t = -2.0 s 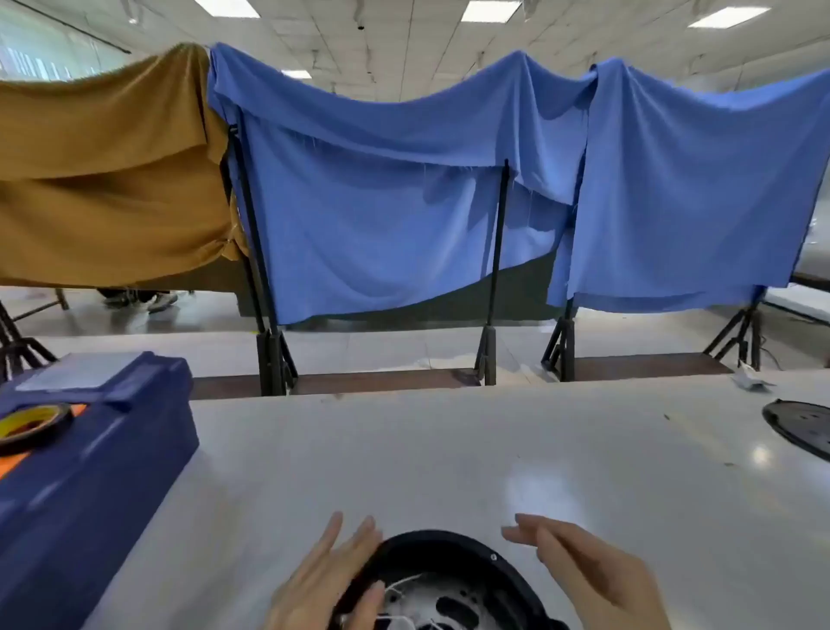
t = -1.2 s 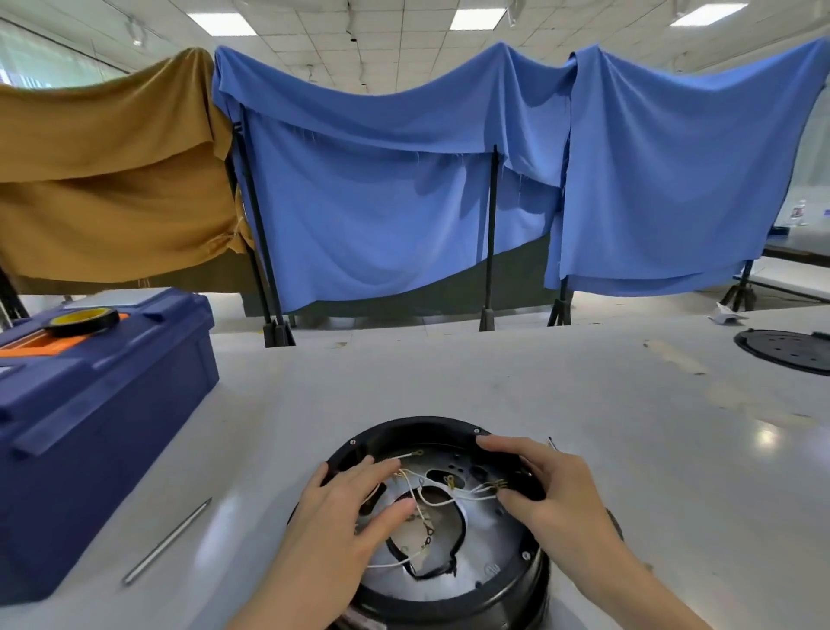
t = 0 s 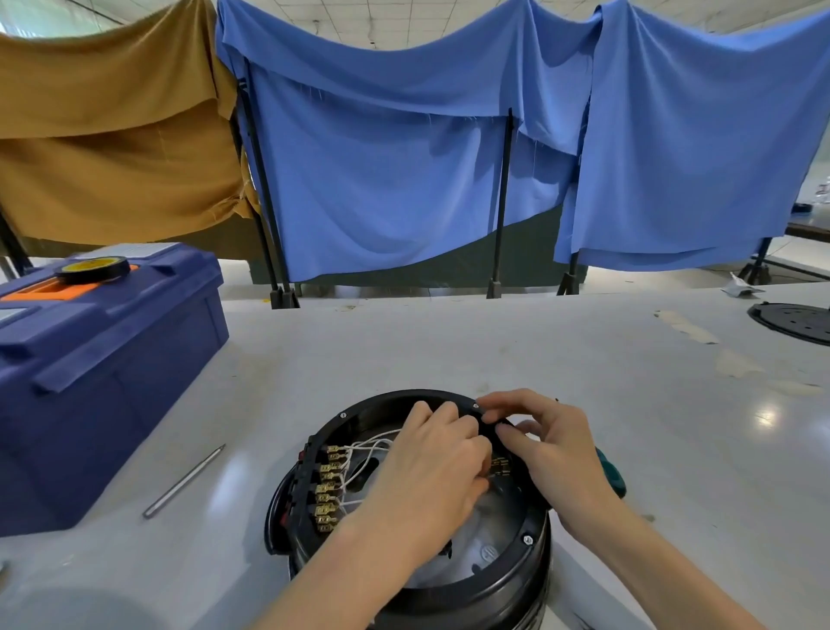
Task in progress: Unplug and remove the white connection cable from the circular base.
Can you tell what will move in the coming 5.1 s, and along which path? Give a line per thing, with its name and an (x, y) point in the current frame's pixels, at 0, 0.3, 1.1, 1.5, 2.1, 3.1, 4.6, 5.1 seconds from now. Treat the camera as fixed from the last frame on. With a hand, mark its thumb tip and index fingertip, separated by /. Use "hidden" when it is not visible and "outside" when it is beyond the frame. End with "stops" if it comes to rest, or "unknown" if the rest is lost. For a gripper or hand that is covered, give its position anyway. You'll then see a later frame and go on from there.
black circular appliance base: (418, 513) (418, 514) (418, 515) (418, 513) (409, 512) (399, 498) stops
short white cable with brass terminals: hidden hidden hidden hidden (432, 465) hidden (486, 391) (486, 391)
left hand: (502, 459)/(490, 448) (487, 462)/(483, 450) (470, 502)/(468, 503) (467, 452)/(472, 456) (386, 452)/(403, 470) (485, 432)/(479, 376) (464, 517)/(470, 483) (432, 510)/(459, 494)
right hand: (503, 431)/(478, 407) (504, 433)/(481, 409) (509, 441)/(480, 416) (512, 440)/(481, 418) (506, 436)/(477, 415) (511, 387)/(507, 413) (472, 425)/(457, 409) (470, 424)/(457, 407)

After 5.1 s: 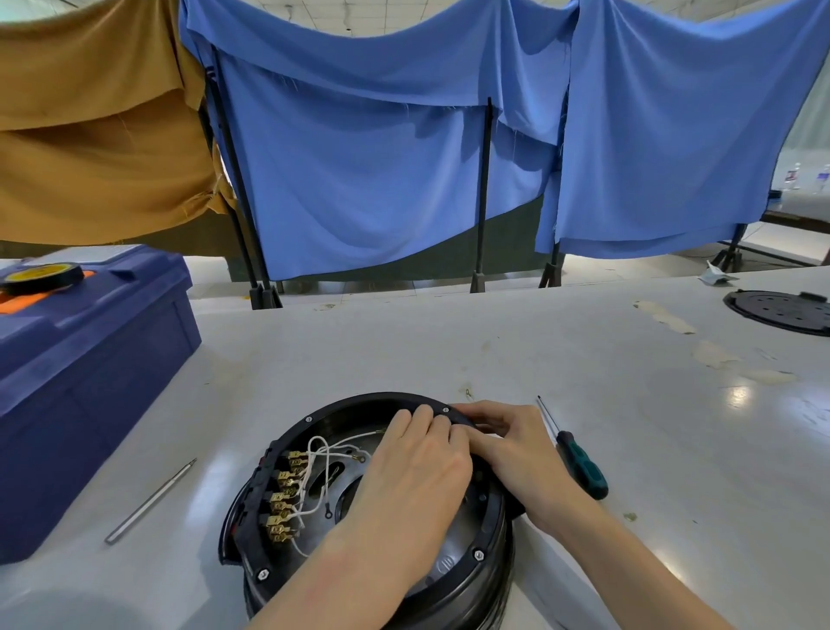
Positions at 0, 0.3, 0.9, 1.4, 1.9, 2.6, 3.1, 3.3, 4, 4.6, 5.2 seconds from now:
black circular appliance base: (373, 514) (375, 515) (374, 517) (374, 524) (374, 527) (374, 541) (374, 541) (375, 541) (370, 544) (348, 551) (348, 553)
left hand: (413, 524)/(440, 505) (453, 458)/(444, 440) (447, 456)/(439, 458) (433, 483)/(403, 440) (466, 463)/(456, 458) (441, 465)/(450, 463) (427, 474)/(430, 500) (411, 469)/(414, 486) (400, 454)/(411, 474) (438, 434)/(432, 433) (426, 462)/(414, 406)
right hand: (451, 430)/(437, 413) (453, 433)/(437, 415) (453, 431)/(437, 417) (452, 428)/(436, 416) (451, 433)/(434, 419) (451, 445)/(435, 418) (455, 445)/(435, 422) (456, 445)/(434, 422) (445, 430)/(434, 419) (434, 424)/(432, 444) (439, 426)/(441, 455)

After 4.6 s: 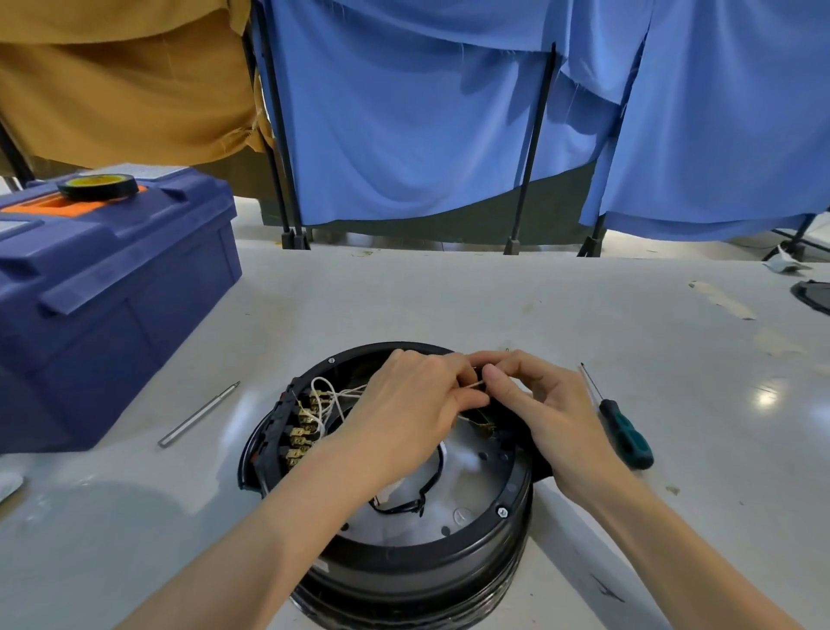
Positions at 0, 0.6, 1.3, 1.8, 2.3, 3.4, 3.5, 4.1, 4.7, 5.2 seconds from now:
left hand: (491, 382)/(481, 381) (473, 408)/(465, 352) (447, 385)/(448, 383) (411, 374)/(424, 377) (359, 379)/(376, 374) (342, 359)/(362, 358) (353, 358)/(365, 356) (381, 333)/(389, 328) (485, 424)/(484, 434) (480, 412)/(476, 413)
right hand: (486, 372)/(480, 392) (489, 375)/(488, 403) (472, 384)/(473, 399) (426, 381)/(434, 342) (439, 357)/(448, 374) (407, 367)/(388, 359) (412, 353)/(394, 345) (437, 334)/(441, 274) (462, 367)/(444, 350) (464, 387)/(439, 356)

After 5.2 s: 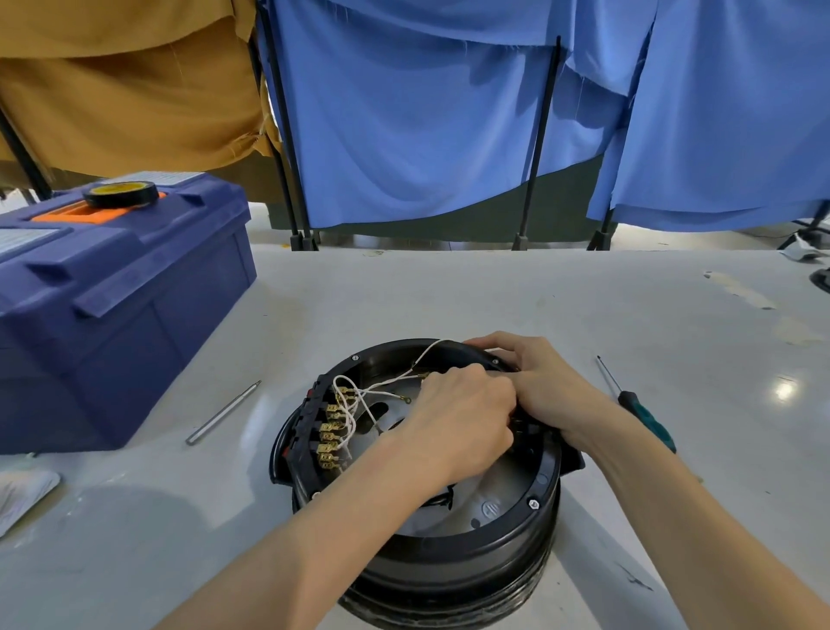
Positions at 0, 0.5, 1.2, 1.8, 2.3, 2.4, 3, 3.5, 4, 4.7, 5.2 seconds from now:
left hand: (500, 405)/(495, 407) (481, 413)/(478, 426) (438, 405)/(451, 411) (507, 421)/(491, 428) (514, 419)/(497, 431) (515, 418)/(496, 429) (511, 418)/(490, 430) (475, 425)/(488, 428) (482, 422)/(497, 413) (487, 426)/(486, 432) (479, 416)/(489, 449)

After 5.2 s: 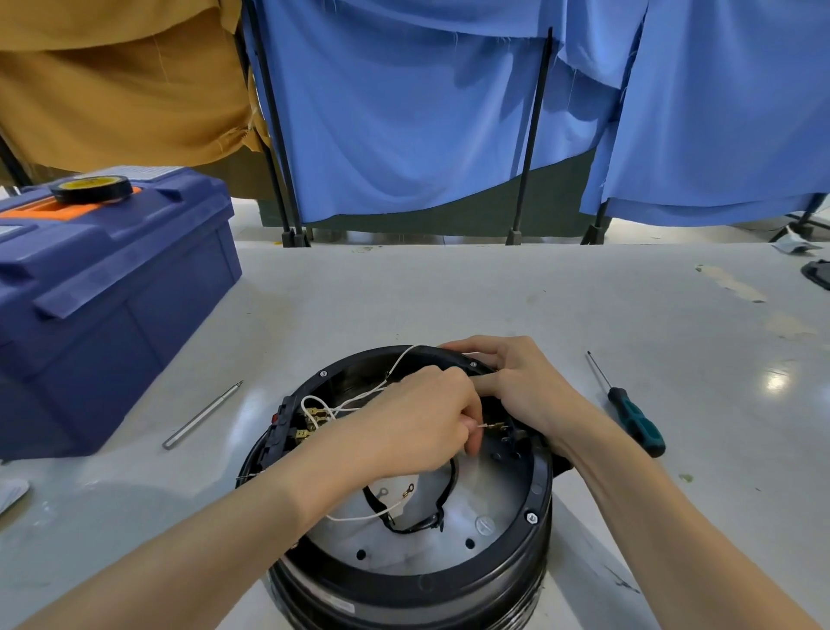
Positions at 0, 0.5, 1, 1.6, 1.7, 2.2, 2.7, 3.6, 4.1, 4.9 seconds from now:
green-handled screwdriver: (626, 408) (626, 408) (626, 408) (626, 408) (626, 408) (626, 408) (626, 408) (626, 408) (626, 408) (607, 442)
short white cable with brass terminals: (482, 425) (485, 422) (447, 422) (447, 424) (425, 422) (419, 424) (411, 425) (389, 419) (392, 412) (475, 406)
left hand: (464, 416)/(474, 450) (445, 421)/(445, 441) (408, 435)/(428, 434) (420, 451)/(451, 426) (403, 436)/(445, 417) (397, 413)/(417, 415) (368, 418)/(401, 430) (383, 403)/(397, 422) (378, 411)/(403, 414) (473, 405)/(474, 417)
right hand: (466, 393)/(435, 358) (462, 389)/(438, 356) (464, 388)/(437, 357) (451, 371)/(456, 367) (442, 419)/(449, 404) (467, 409)/(443, 407) (455, 407)/(439, 420) (448, 419)/(418, 432) (454, 400)/(428, 410) (623, 406)/(614, 397)

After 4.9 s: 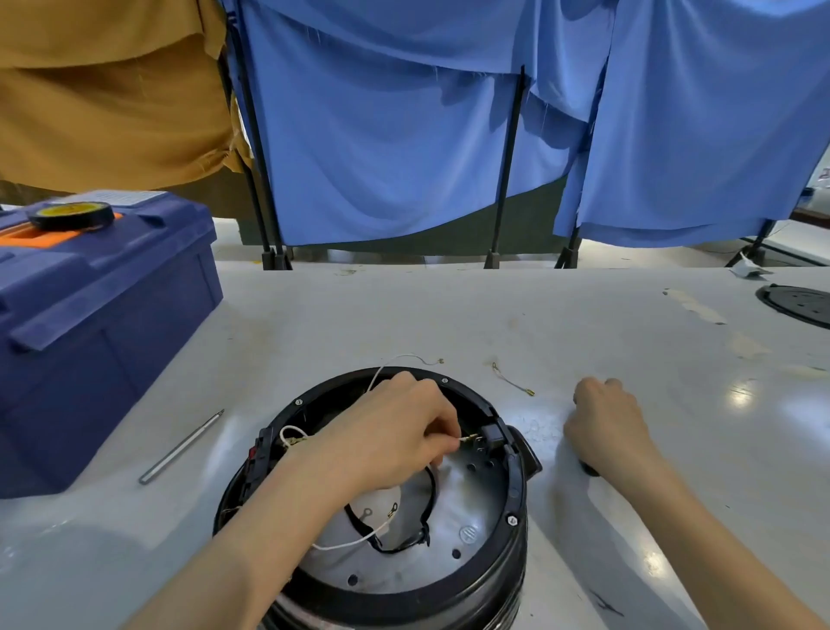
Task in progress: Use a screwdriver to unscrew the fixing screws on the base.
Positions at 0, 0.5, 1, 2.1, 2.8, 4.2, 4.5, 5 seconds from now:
black circular appliance base: (383, 500) (392, 500) (418, 518) (446, 522) (423, 532) stops
green-handled screwdriver: (587, 465) (550, 436) (500, 373) (479, 416) (442, 452) (415, 510) (411, 511) (387, 522)
short white cable with brass terminals: (464, 439) (413, 462) (413, 462) (413, 462) (413, 462) (377, 502) (374, 507) (372, 512)
left hand: (459, 432)/(460, 443) (427, 374)/(439, 353) (399, 377)/(371, 367) (372, 417)/(388, 371) (418, 406)/(406, 346) (419, 423)/(424, 425) (415, 421)/(420, 427) (420, 424)/(421, 434)
right hand: (601, 427)/(592, 420) (494, 397)/(488, 404) (458, 410)/(465, 347) (474, 427)/(463, 417) (446, 436)/(475, 473) (432, 494)/(454, 531) (424, 490)/(448, 531) (399, 493)/(452, 525)

